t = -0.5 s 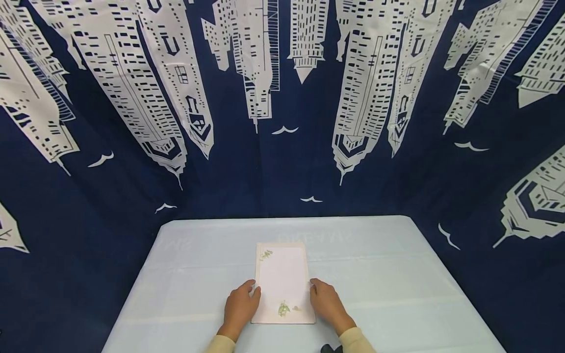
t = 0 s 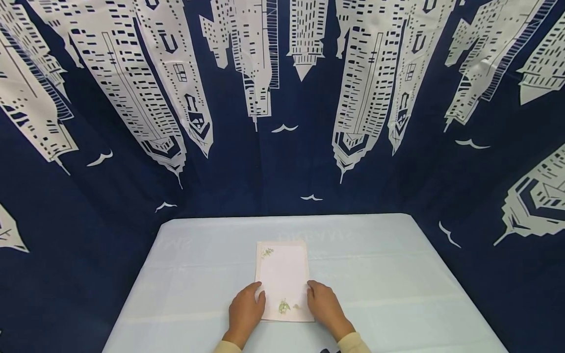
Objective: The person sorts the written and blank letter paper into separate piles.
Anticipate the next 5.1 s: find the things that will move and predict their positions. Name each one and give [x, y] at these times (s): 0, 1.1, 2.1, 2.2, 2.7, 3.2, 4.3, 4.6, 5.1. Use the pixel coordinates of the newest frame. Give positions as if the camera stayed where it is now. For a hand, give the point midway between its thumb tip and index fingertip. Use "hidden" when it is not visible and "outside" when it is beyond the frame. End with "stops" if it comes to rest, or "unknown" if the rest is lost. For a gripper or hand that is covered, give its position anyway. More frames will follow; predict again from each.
blank floral letter paper: [283, 280] [267, 271] [222, 284] stops
written floral letter paper: hidden [286, 271] [286, 271] [286, 271] [286, 271] [286, 271] [286, 280] [288, 280] [309, 279]
left hand: [269, 289] [244, 284] [195, 298] [193, 300] [195, 301] [228, 290] [266, 291] [263, 290] [286, 289]
right hand: [314, 287] [300, 279] [255, 286] [254, 286] [259, 283] [298, 279] [315, 288] [321, 287] [343, 288]

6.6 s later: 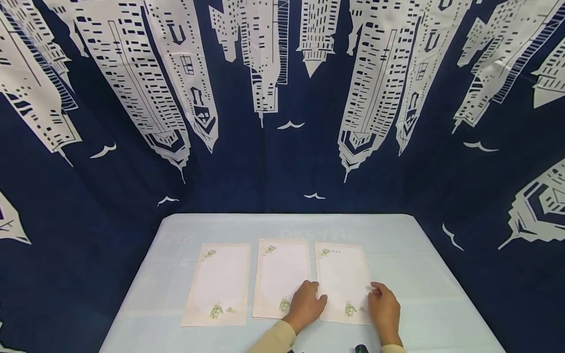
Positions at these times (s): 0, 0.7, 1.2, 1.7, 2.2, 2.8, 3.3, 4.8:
written floral letter paper: [343, 281] [355, 284] stops
blank floral letter paper: [283, 277] [283, 277] [283, 277] [283, 277] [287, 278] [268, 278] [238, 279] [220, 284]
left hand: [327, 290] [287, 275] [271, 275] [272, 276] [264, 273] [243, 277] [213, 275] [206, 282]
right hand: [379, 290] [334, 283] [321, 282] [316, 282] [317, 279] [300, 276] [272, 279] [266, 285]

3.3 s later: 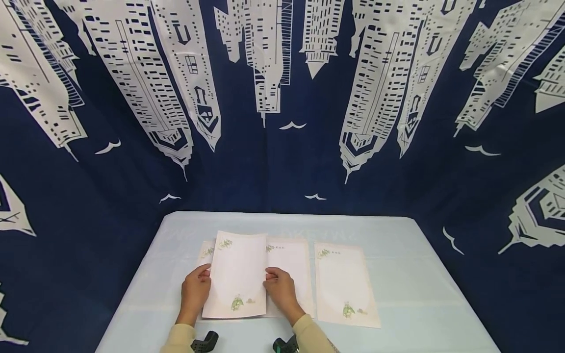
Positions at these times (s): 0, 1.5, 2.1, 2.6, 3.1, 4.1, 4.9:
blank floral letter paper: [237, 276] [219, 280] stops
written floral letter paper: [291, 272] [291, 272] [291, 272] [291, 272] [291, 272] [297, 283] [333, 282]
left hand: [213, 273] [206, 279] [241, 277] [263, 280] [269, 283] [271, 283] [314, 282]
right hand: [272, 278] [265, 284] [302, 283] [316, 286] [313, 288] [328, 285] [367, 287]

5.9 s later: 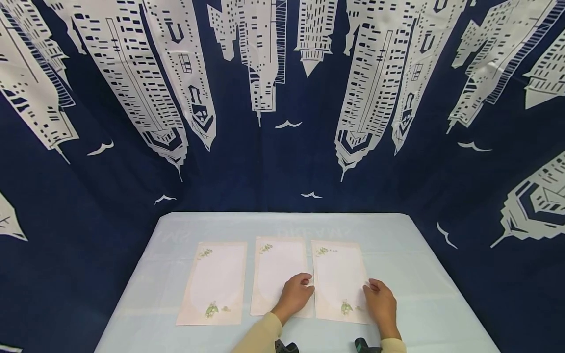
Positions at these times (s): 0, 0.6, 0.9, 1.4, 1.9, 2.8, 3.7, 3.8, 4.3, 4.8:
blank floral letter paper: [281, 274] [281, 274] [281, 274] [281, 274] [281, 274] [267, 273] [222, 277] [219, 277] stops
left hand: [319, 283] [285, 273] [265, 268] [266, 275] [265, 274] [244, 274] [200, 278] [197, 279] [188, 282] [209, 277]
right hand: [375, 284] [348, 280] [330, 281] [312, 282] [310, 281] [300, 275] [255, 277] [252, 278] [247, 285] [270, 281]

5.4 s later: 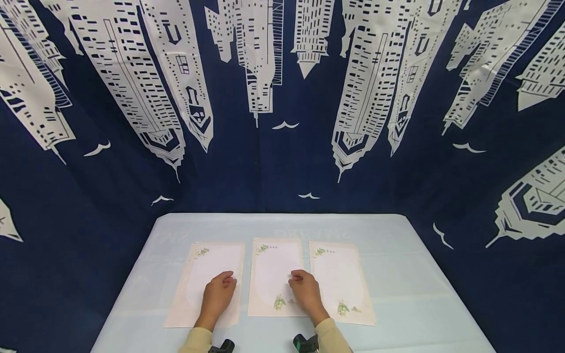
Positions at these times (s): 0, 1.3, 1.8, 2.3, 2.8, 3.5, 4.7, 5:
written floral letter paper: [276, 277] [280, 276] [282, 276] [301, 273] [329, 274] [340, 280] stops
left hand: [240, 276] [263, 282] [261, 280] [281, 276] [310, 277] [322, 284] [262, 277] [265, 278]
right hand: [297, 277] [310, 283] [313, 281] [335, 278] [363, 281] [376, 288] [312, 281] [308, 282]

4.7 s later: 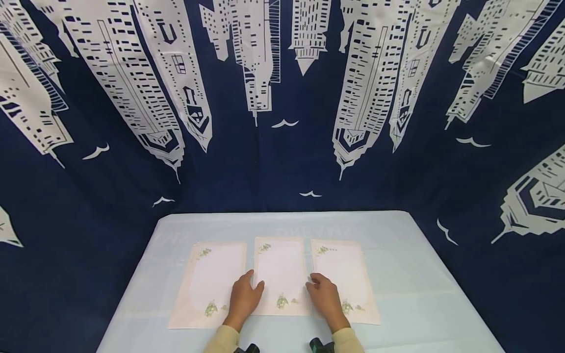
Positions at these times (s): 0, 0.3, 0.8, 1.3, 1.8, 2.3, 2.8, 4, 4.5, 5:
blank floral letter paper: [281, 276] [281, 276] [280, 276] [279, 278] [269, 280] [243, 279] [222, 280] [217, 280] stops
left hand: [264, 277] [267, 278] [266, 276] [258, 276] [246, 279] [216, 279] [199, 280] [206, 280] [246, 275] [265, 278]
right hand: [315, 280] [311, 281] [310, 282] [311, 281] [302, 280] [274, 279] [253, 280] [259, 283] [291, 278] [311, 280]

